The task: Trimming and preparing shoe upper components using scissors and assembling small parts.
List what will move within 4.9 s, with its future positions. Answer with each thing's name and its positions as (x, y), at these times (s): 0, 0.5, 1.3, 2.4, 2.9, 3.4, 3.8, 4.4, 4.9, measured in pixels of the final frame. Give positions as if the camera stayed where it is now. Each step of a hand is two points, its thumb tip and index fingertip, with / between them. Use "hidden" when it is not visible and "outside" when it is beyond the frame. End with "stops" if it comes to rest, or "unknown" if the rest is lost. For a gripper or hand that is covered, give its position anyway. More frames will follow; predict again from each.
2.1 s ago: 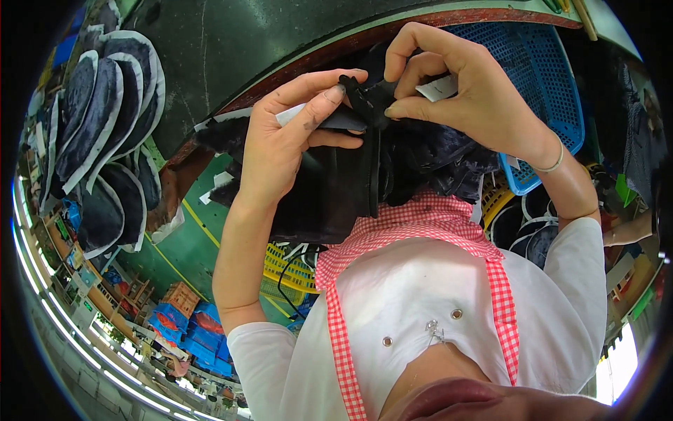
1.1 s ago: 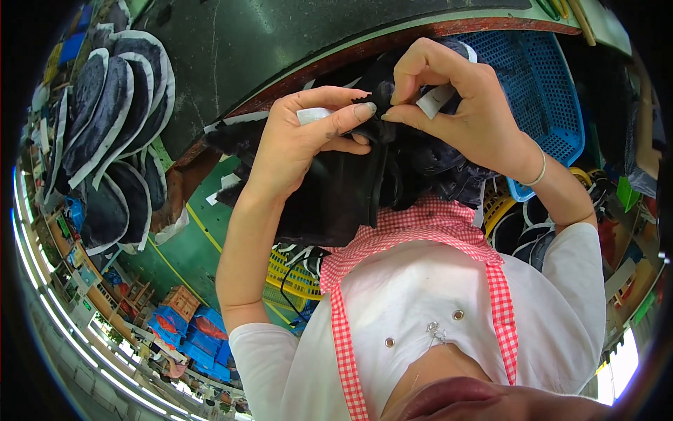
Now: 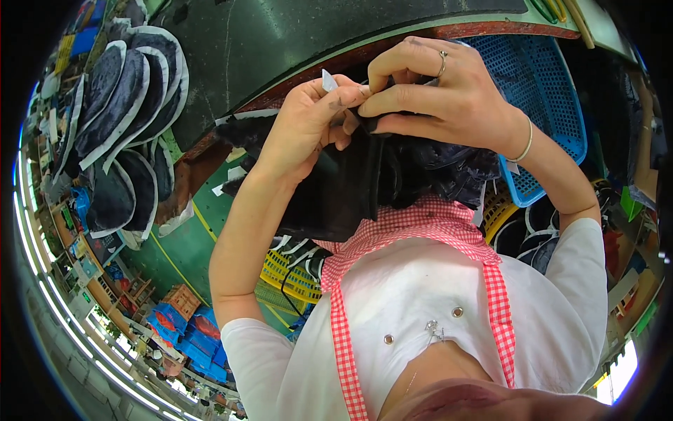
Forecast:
black boot upper with white edging: (355, 168) (240, 40) (283, 33) (301, 59) outside (281, 17) (289, 20) (322, 38) (289, 60)
scissors with green and yellow handles: (547, 8) (547, 8) (547, 8) (547, 8) (547, 8) (547, 8) (547, 8) (547, 8) outside
left hand: (360, 88)/(363, 98) (121, 2)/(128, 2) (303, 67)/(303, 56) (326, 105)/(316, 57) (264, 59)/(228, 14) (256, 26)/outside (251, 12)/outside (310, 48)/(309, 21) (275, 57)/(278, 36)
right hand: (390, 116)/(387, 104) (383, 191)/(380, 56) (340, 38)/(343, 22) (354, 1)/outside outside unknown

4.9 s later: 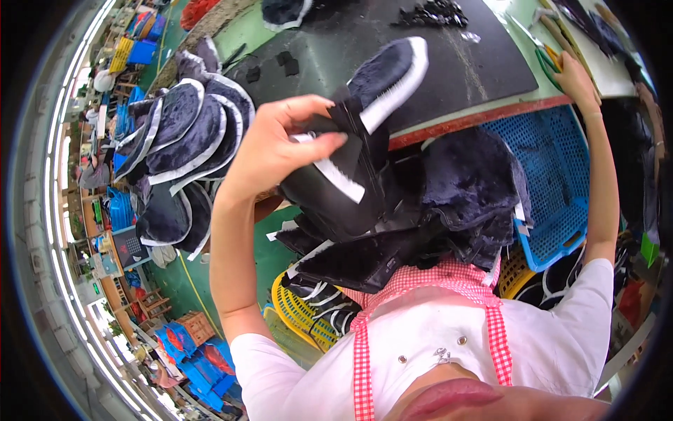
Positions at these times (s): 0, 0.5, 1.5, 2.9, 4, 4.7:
black boot upper with white edging: (352, 147) (333, 168) (298, 78) hidden hidden hidden
black boot upper with white edging: (436, 189) (436, 189) (436, 189) (390, 221) (409, 208) (401, 220)
scissors with green and yellow handles: (544, 54) (443, 125) (534, 43) (526, 59) (526, 59) hidden
left hand: (342, 144)/(344, 127) (315, 120)/(308, 106) (327, 127)/(314, 104) (357, 209)/(346, 184) (339, 184)/(335, 177) (393, 207)/(410, 197)
right hand: (560, 74)/(563, 62) (451, 168)/(464, 112) (539, 54)/(550, 51) (398, 245)/(372, 215) (440, 183)/(432, 181) (459, 165)/(448, 157)

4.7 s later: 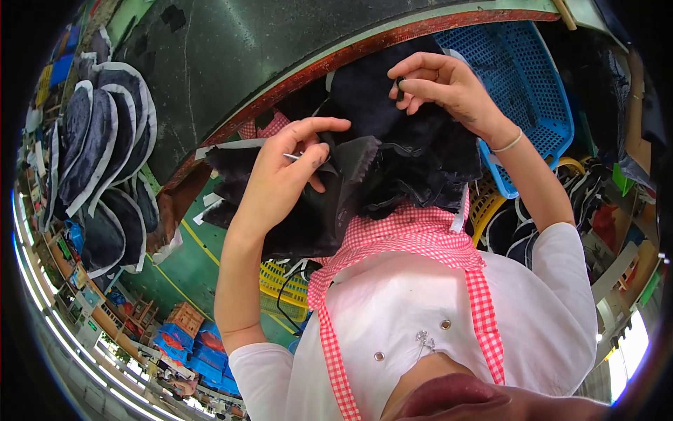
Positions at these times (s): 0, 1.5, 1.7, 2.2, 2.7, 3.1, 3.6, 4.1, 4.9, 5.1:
black boot upper with white edging: (336, 168) (360, 155) (372, 139) (372, 134) (352, 150) (336, 166) (319, 179) (318, 180) (317, 185) (327, 186)
small black zipper slider: (400, 88) (380, 137) hidden hidden hidden hidden hidden hidden hidden hidden
left hand: (325, 152)/(345, 133) (369, 139)/(364, 136) (350, 126)/(345, 125) (349, 119)/(343, 121) (322, 108)/(317, 113) (317, 114)/(315, 113) (311, 128)/(317, 115) (315, 132)/(321, 119) (323, 130)/(326, 130) (321, 115)/(326, 128)
right hand: (406, 84)/(390, 76) (394, 155)/(392, 122) (473, 103)/(471, 104) (459, 97)/(456, 90) (459, 103)/(455, 93) (403, 130)/(398, 118) (352, 133)/(345, 113) (347, 146)/(338, 108) (356, 146)/(334, 116) (366, 147)/(344, 124)

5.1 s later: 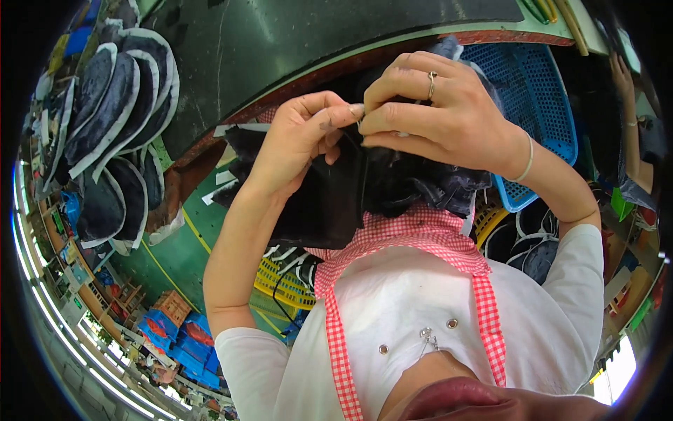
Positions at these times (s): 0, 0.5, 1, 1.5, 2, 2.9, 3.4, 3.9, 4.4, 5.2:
black boot upper with white edging: (352, 174) (358, 162) (260, 119) outside (252, 12) (265, 95) (265, 94) (283, 91) outside (292, 4)
scissors with green and yellow handles: (537, 7) (537, 7) (537, 7) (537, 7) (537, 7) (537, 7) (537, 7) (537, 7) (537, 7) outside
small black zipper slider: hidden hidden hidden hidden (303, 7) (313, 8) (323, 3) outside (339, 47) (342, 116)
left hand: (353, 105)/(354, 119) (334, 92)/(333, 107) (192, 46)/(190, 70) (263, 5)/outside (283, 30)/(297, 17) (276, 63)/(295, 57) (330, 104)/(294, 57) (309, 116)/(287, 42) outside (269, 27)/outside
right hand: (391, 141)/(378, 115) (364, 116)/(364, 96) (309, 113)/(290, 94) outside (322, 17)/outside (328, 9)/outside outside (347, 9)/outside (429, 2)/outside outside

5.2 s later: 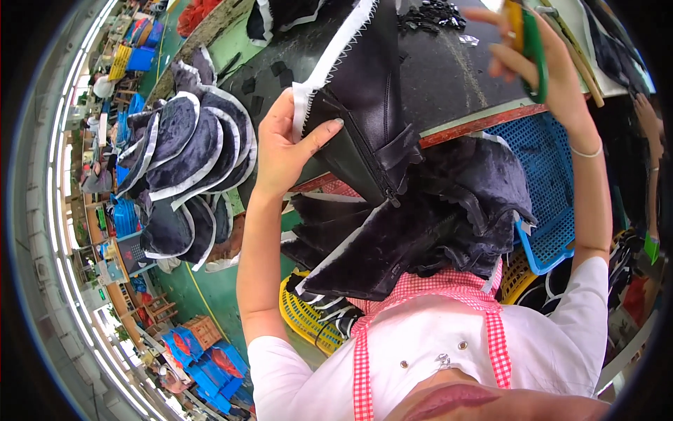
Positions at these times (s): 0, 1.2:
black boot upper with white edging: (357, 105) (325, 168)
scissors with green and yellow handles: (524, 37) (430, 134)
small black zipper slider: (391, 198) (350, 254)
left hand: (341, 123)/(328, 92) (312, 147)/(308, 126)
right hand: (504, 43)/(497, 26) (437, 179)/(460, 130)

